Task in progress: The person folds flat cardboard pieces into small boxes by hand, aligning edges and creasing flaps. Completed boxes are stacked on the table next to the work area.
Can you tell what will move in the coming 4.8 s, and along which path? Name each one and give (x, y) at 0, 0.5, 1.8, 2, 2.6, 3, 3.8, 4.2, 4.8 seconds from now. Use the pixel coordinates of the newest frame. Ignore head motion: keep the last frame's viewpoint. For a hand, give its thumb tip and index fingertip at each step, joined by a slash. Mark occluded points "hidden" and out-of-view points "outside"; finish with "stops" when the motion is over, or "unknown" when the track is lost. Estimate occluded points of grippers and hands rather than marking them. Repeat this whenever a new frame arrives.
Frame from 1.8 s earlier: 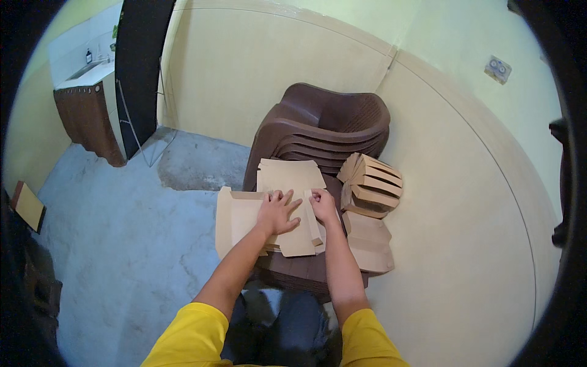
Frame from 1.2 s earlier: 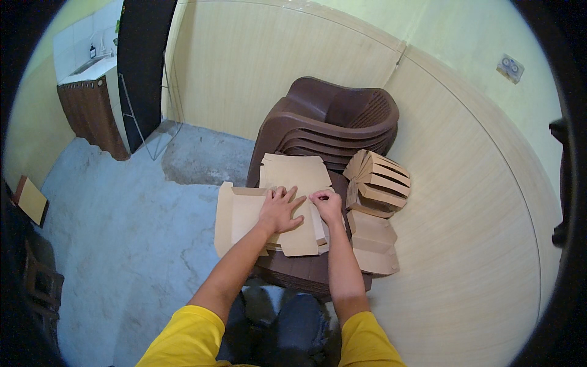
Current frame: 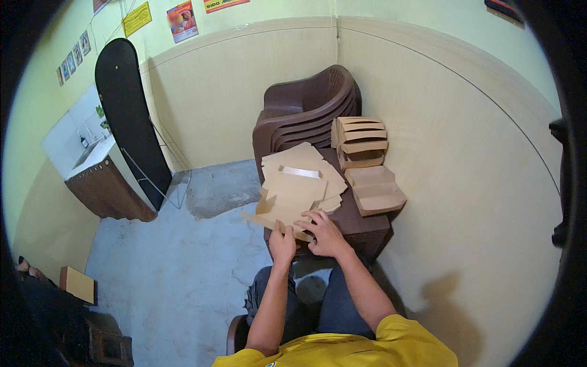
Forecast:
brown cardboard box blank: (289, 201) (288, 198) (288, 196) (290, 194) (290, 186) (287, 188) (282, 188) (280, 190) (276, 216)
left hand: (289, 228)/(274, 221) (285, 235)/(275, 210) (269, 219)/(260, 218) (273, 220)/(267, 219) (317, 213)/(309, 202) (308, 207)/(305, 202) (313, 209)/(313, 206) (312, 208)/(309, 206) (277, 256)/(282, 242)
right hand: (313, 238)/(302, 224) (321, 221)/(319, 217) (320, 204)/(330, 205) (324, 200)/(331, 200) (320, 204)/(323, 202) (315, 205)/(321, 204) (316, 209)/(318, 205) (315, 213)/(316, 208) (321, 198)/(322, 199)

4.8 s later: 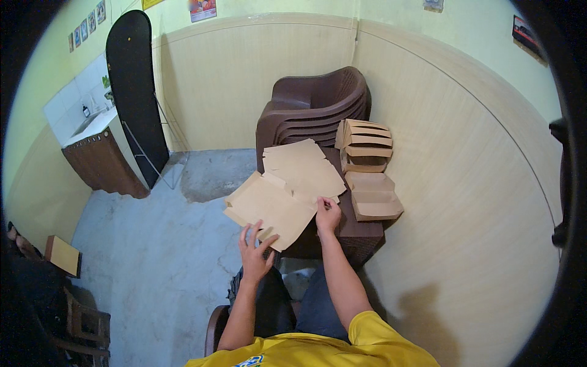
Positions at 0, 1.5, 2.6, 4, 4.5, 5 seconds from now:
brown cardboard box blank: (272, 209) (254, 222) (260, 217) (263, 219) (288, 211) (266, 209)
left hand: (269, 249)/(276, 236) (283, 216)/(285, 209) (290, 216)/(292, 210) (294, 233)/(301, 222) (281, 251)/(289, 250) (293, 215)/(290, 206)
right hand: (318, 197)/(320, 198) (299, 217)/(305, 205) (297, 214)/(305, 210) (297, 211)/(305, 201) (319, 211)/(322, 198) (304, 215)/(304, 210)

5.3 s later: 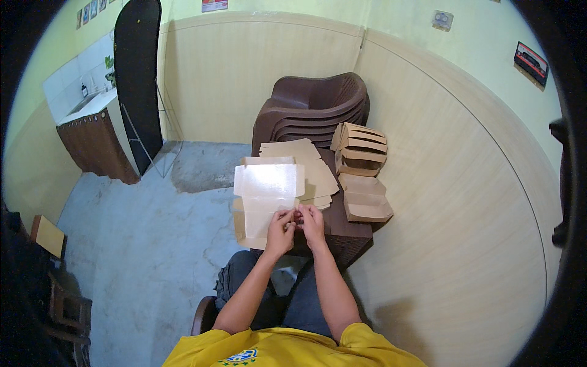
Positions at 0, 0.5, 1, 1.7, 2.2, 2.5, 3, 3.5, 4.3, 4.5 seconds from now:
brown cardboard box blank: (268, 201) (264, 214) (259, 217) (261, 226) (261, 225) (260, 223) (259, 222) (260, 222) (275, 207) (273, 213)
left hand: (295, 223)/(293, 206) (281, 207)/(285, 212) (288, 201)/(277, 214) (288, 220)/(286, 216) (287, 217)/(286, 213) (287, 216)/(287, 213) (287, 216)/(287, 214) (288, 216)/(288, 213) (255, 221)/(247, 214) (250, 224)/(241, 218)
right hand: (300, 207)/(297, 209) (291, 228)/(290, 214) (290, 220)/(291, 215) (297, 218)/(299, 213) (297, 215)/(300, 209) (296, 217)/(300, 211) (293, 217)/(297, 213) (292, 217)/(296, 215) (302, 212)/(305, 210) (300, 213)/(304, 211)

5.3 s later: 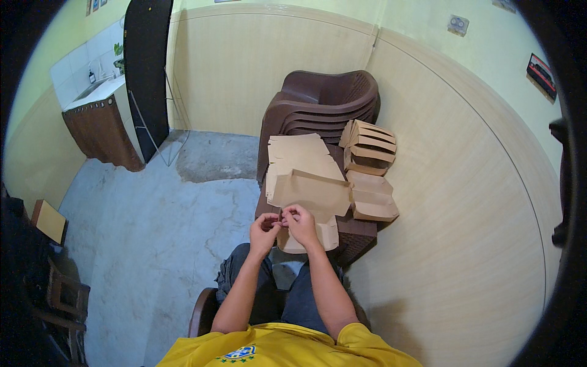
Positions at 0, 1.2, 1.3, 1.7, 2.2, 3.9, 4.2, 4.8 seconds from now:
brown cardboard box blank: (310, 207) (322, 213) (324, 215) (323, 218) (324, 219) (291, 196) (286, 194) (279, 198)
left hand: (279, 222)/(278, 217) (285, 216)/(285, 207) (285, 216)/(284, 207) (288, 219)/(284, 209) (291, 224)/(284, 217) (247, 199)/(246, 201) (253, 191)/(270, 197) (258, 212)/(259, 203)
right hand: (282, 213)/(282, 212) (293, 217)/(296, 211) (294, 219)/(296, 213) (293, 221)/(293, 216) (296, 227)/(296, 222) (306, 223)/(299, 220) stops

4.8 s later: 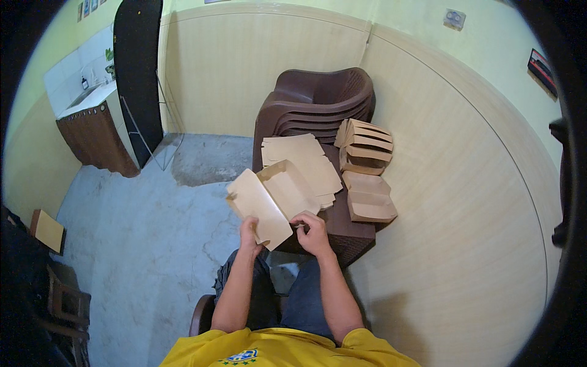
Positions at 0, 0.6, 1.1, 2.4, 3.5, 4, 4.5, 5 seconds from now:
brown cardboard box blank: (273, 202) (271, 205) (270, 207) (278, 233) (279, 241) (279, 244) stops
left hand: (253, 217)/(253, 208) (293, 225)/(292, 216) (292, 216)/(294, 212) (298, 216)/(300, 212) (290, 224)/(291, 222) (287, 232)/(288, 227) (298, 234)/(299, 231) (300, 231)/(300, 228)
right hand: (301, 227)/(295, 222) (301, 228)/(293, 219) (300, 216)/(306, 210) (303, 214)/(311, 204) (299, 223)/(305, 220) (299, 234)/(307, 233) (310, 232)/(317, 232) (308, 231)/(317, 233)

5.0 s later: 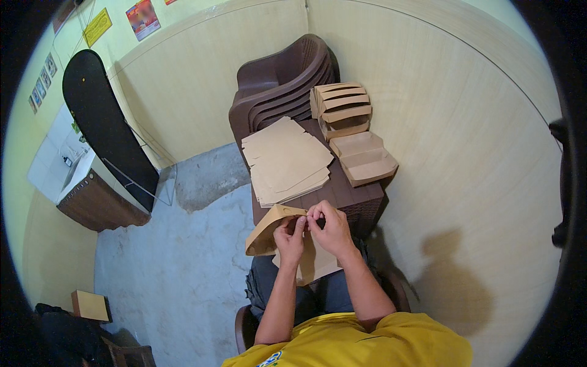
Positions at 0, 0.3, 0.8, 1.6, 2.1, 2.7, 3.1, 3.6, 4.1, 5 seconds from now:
brown cardboard box blank: (290, 240) (292, 236) (296, 233) (295, 223) (303, 224) (298, 224) (298, 219) (289, 209) (286, 198) (308, 227)
left hand: (303, 217)/(303, 214) (299, 217)/(299, 213) (297, 221)/(296, 216) (300, 217)/(301, 211) (302, 221)/(301, 211) (299, 220)/(297, 217) (305, 220)/(303, 222) (303, 219)/(297, 219) (316, 231)/(316, 225) (265, 220)/(254, 202)
right hand: (309, 216)/(318, 215) (309, 216)/(317, 209) (305, 220)/(310, 210) (315, 217)/(316, 203) (314, 222)/(316, 200) (311, 222)/(318, 206) (315, 216)/(319, 217) (313, 214)/(316, 217) (342, 204)/(336, 187) (337, 219)/(335, 187)

